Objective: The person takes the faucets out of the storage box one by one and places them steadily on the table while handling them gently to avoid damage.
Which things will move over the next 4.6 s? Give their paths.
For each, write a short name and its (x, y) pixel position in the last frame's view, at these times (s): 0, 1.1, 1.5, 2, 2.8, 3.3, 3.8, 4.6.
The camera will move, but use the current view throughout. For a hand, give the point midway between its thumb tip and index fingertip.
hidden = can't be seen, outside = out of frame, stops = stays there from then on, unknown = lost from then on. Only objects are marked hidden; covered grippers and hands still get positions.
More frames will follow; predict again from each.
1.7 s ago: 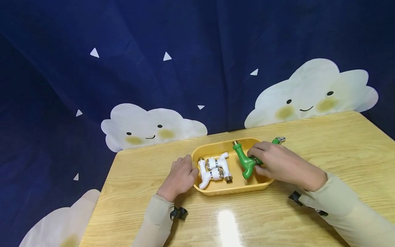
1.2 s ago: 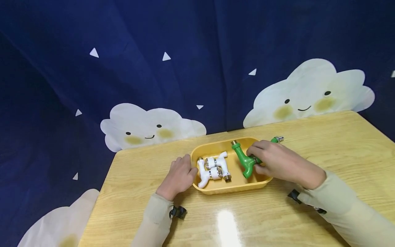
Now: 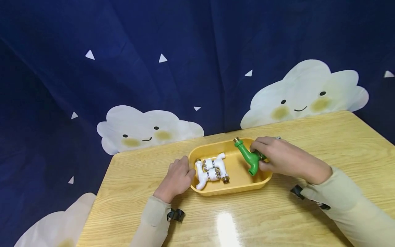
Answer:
green faucet: (251, 158) (252, 157) (253, 157) (255, 156) (258, 153) (260, 152) (262, 152) (265, 150)
right hand: (258, 158) (259, 158) (260, 156) (261, 156) (264, 154) (265, 153) (266, 153) (269, 152)

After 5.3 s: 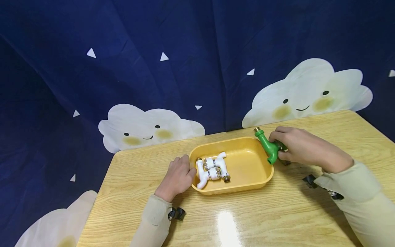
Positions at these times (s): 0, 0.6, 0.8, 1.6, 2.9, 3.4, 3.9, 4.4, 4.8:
green faucet: (270, 148) (272, 148) (273, 148) (277, 148) (280, 147) (282, 148) (284, 149) (286, 149) (289, 151)
right hand: (275, 150) (278, 150) (278, 150) (282, 150) (285, 149) (287, 149) (289, 151) (292, 153) (295, 153)

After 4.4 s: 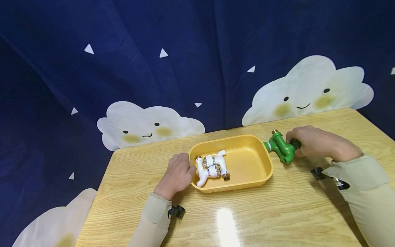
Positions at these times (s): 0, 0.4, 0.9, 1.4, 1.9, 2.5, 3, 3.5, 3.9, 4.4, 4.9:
green faucet: (286, 148) (289, 149) (290, 151) (292, 151) stops
right hand: (293, 151) (296, 151) (298, 153) stops

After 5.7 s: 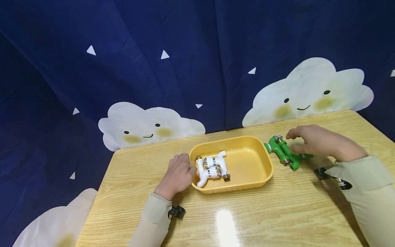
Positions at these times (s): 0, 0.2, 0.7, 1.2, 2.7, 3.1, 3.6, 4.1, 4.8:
right hand: (290, 144) (288, 142) (285, 142) (281, 143) (268, 146) (265, 148) (262, 150) (258, 153) (254, 156)

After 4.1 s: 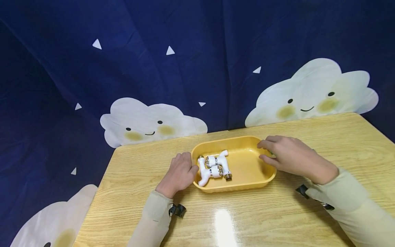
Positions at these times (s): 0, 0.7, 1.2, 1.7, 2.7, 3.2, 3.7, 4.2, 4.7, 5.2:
right hand: (261, 153) (257, 155) (252, 157) (246, 160) (235, 164) (229, 166) (230, 170) (229, 172) (232, 171) (235, 170)

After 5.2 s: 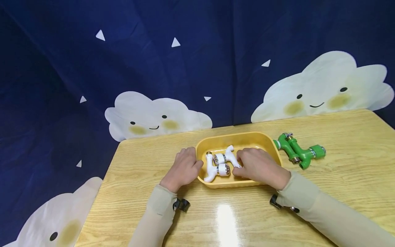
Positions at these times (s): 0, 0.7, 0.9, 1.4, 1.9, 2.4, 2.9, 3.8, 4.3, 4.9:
white faucet: (229, 156) (230, 157) (231, 157) (232, 156) (232, 157) (232, 157) (232, 155) (231, 152) (232, 149) (234, 148)
white faucet: (214, 170) (216, 172) (218, 173) stops
right hand: (240, 167) (241, 166) (243, 165) (242, 164) (242, 164) (244, 163) (242, 161) (240, 155) (239, 152) (244, 149)

